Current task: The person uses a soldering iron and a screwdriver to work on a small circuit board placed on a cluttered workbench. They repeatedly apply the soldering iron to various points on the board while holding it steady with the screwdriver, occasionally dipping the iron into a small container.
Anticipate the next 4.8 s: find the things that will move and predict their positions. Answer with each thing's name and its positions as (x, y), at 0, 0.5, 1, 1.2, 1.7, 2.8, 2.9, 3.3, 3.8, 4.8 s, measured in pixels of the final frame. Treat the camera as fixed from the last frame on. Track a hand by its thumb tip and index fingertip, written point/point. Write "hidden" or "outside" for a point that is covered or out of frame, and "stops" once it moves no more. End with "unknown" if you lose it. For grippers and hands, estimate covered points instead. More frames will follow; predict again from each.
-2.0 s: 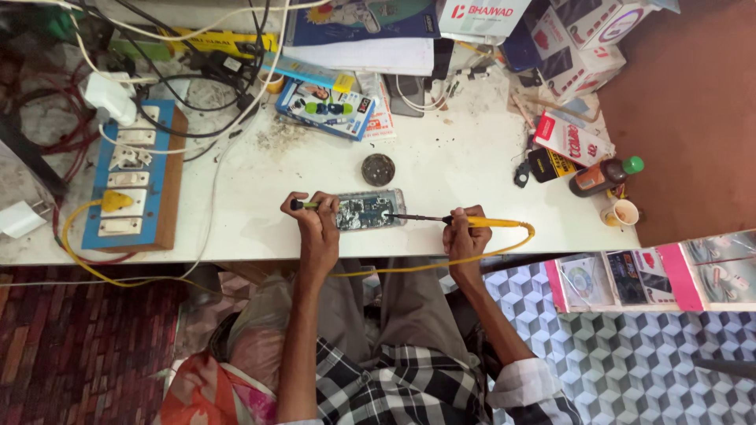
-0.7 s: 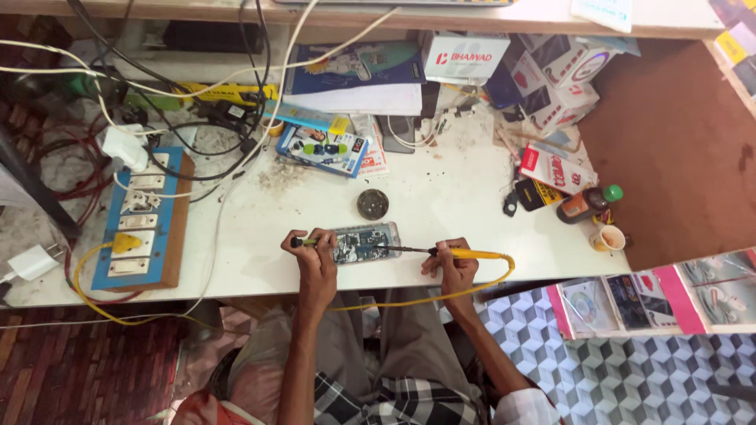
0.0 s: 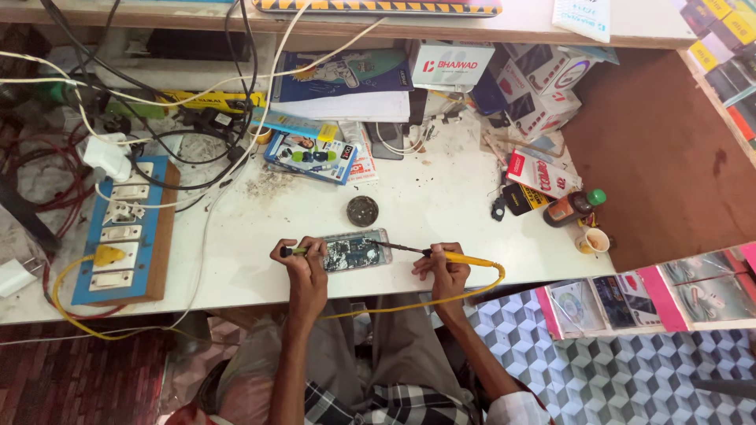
yellow soldering iron: (443, 255) (448, 260) (446, 259) (446, 258) (443, 254) (420, 254) (419, 254) (419, 256) (409, 262) (411, 230)
right hand: (438, 247)/(433, 251) (444, 250)/(439, 254) (442, 247)/(434, 255) (442, 247)/(434, 254) (440, 243)/(432, 251) (416, 244)/(418, 250) (414, 245)/(415, 250) (415, 246)/(416, 253) (402, 253)/(407, 258) (401, 224)/(407, 224)

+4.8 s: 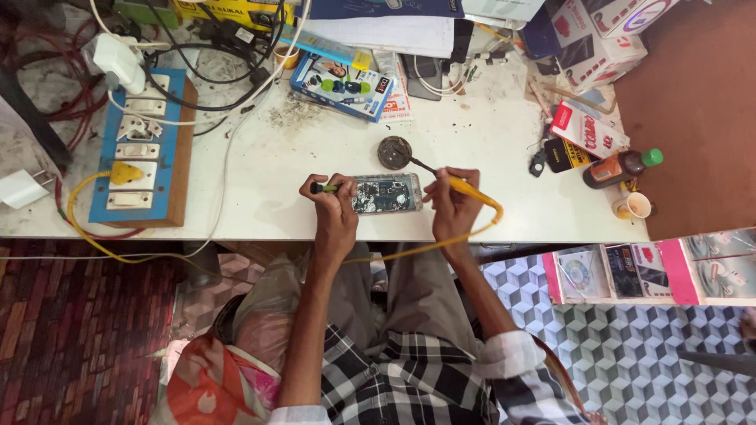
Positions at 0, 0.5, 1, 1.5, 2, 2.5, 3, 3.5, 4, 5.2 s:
yellow soldering iron: (451, 181) (444, 176) (442, 165) (439, 160) (441, 159) (436, 160) (431, 150) (431, 142) (426, 153) (470, 202)
small round flux tin: (395, 152) (387, 156) (384, 155) (381, 157) (381, 156) (380, 157) (376, 158) (378, 157) (377, 158) (364, 157)
right hand: (442, 172)/(446, 173) (435, 165)/(437, 171) (433, 154)/(435, 164) (433, 147)/(435, 160) (435, 146)/(438, 160) (425, 147)/(431, 162) (419, 140)/(426, 152) (423, 128)/(427, 140) (411, 144)/(422, 156) (470, 191)/(464, 200)

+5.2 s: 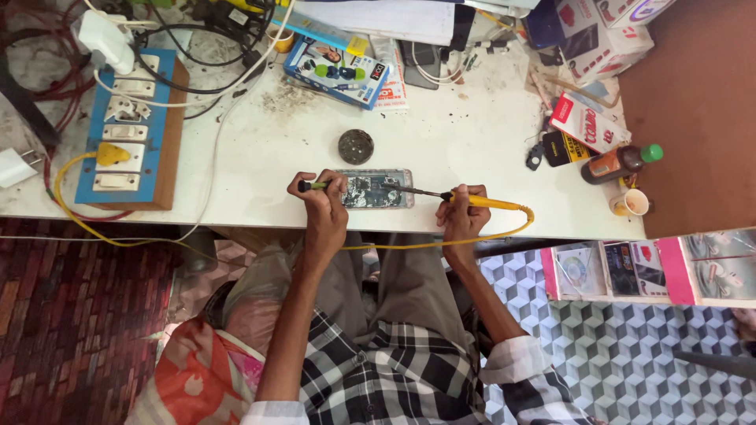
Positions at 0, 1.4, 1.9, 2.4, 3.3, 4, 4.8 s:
yellow soldering iron: (463, 198) (468, 202) (467, 212) (467, 213) (462, 212) (460, 211) (466, 208)
right hand: (463, 187)/(458, 196) (471, 188)/(463, 199) (469, 200)/(465, 211) (471, 200)/(468, 212) (465, 198)/(462, 211) (458, 196)/(457, 210) (464, 194)/(465, 207)

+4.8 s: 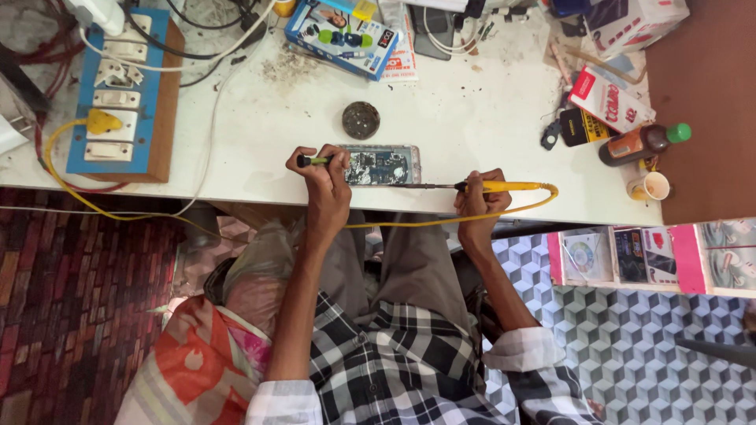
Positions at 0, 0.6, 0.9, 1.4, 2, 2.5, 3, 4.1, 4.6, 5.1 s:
green and black screwdriver: (314, 161) (312, 158) (311, 159) (311, 160) (311, 167) (340, 150) stops
left hand: (340, 156)/(321, 155) (337, 154)/(320, 152) (336, 154)/(320, 153) (336, 155)/(319, 154) (334, 157)/(318, 157) (359, 147)/(346, 146) (356, 150)/(343, 149) (361, 149)/(346, 144) stops
right hand: (476, 172)/(476, 186) (481, 173)/(477, 189) (481, 174)/(476, 187) (490, 173)/(485, 188) (492, 176)/(487, 189) (487, 174)/(481, 188) (493, 169)/(481, 179) (480, 165)/(473, 177) (476, 165)/(471, 179) (472, 163)/(467, 178)

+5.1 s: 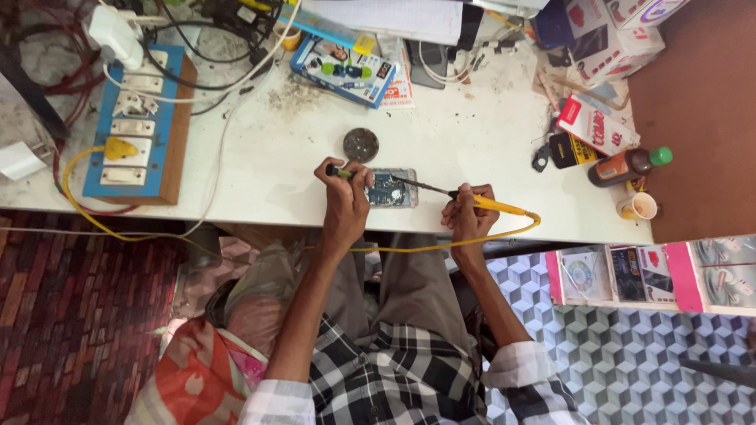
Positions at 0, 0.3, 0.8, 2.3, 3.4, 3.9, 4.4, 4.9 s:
yellow soldering iron: (469, 198) (469, 197) (473, 201) (471, 201) (478, 190) (506, 198) (495, 205) (489, 204)
right hand: (468, 183)/(464, 198) (466, 185)/(462, 197) (472, 186)/(468, 200) (469, 185)/(466, 199) (467, 190)/(471, 178) (509, 185)/(495, 190) (499, 191)/(492, 204) (488, 191)/(484, 203)

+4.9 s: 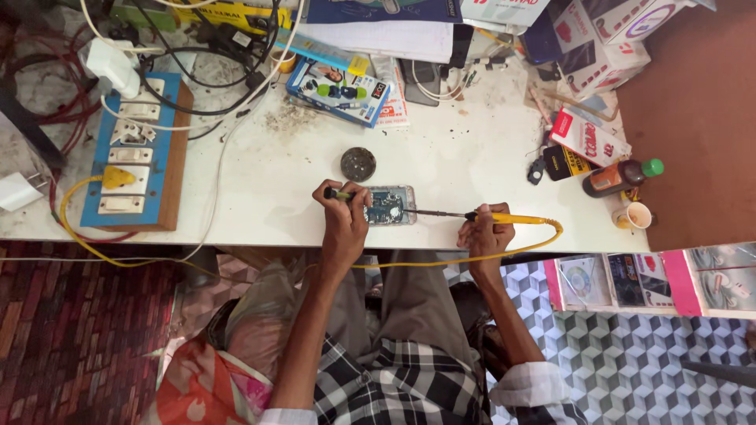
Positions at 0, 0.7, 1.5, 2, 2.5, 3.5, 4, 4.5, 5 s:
right hand: (486, 205)/(482, 216) (486, 206)/(482, 217) (487, 205)/(483, 217) (486, 205)/(483, 219) (485, 204)/(485, 219) (490, 203)/(488, 216) (482, 210)/(480, 225) (479, 214)/(475, 224) (501, 210)/(489, 206)

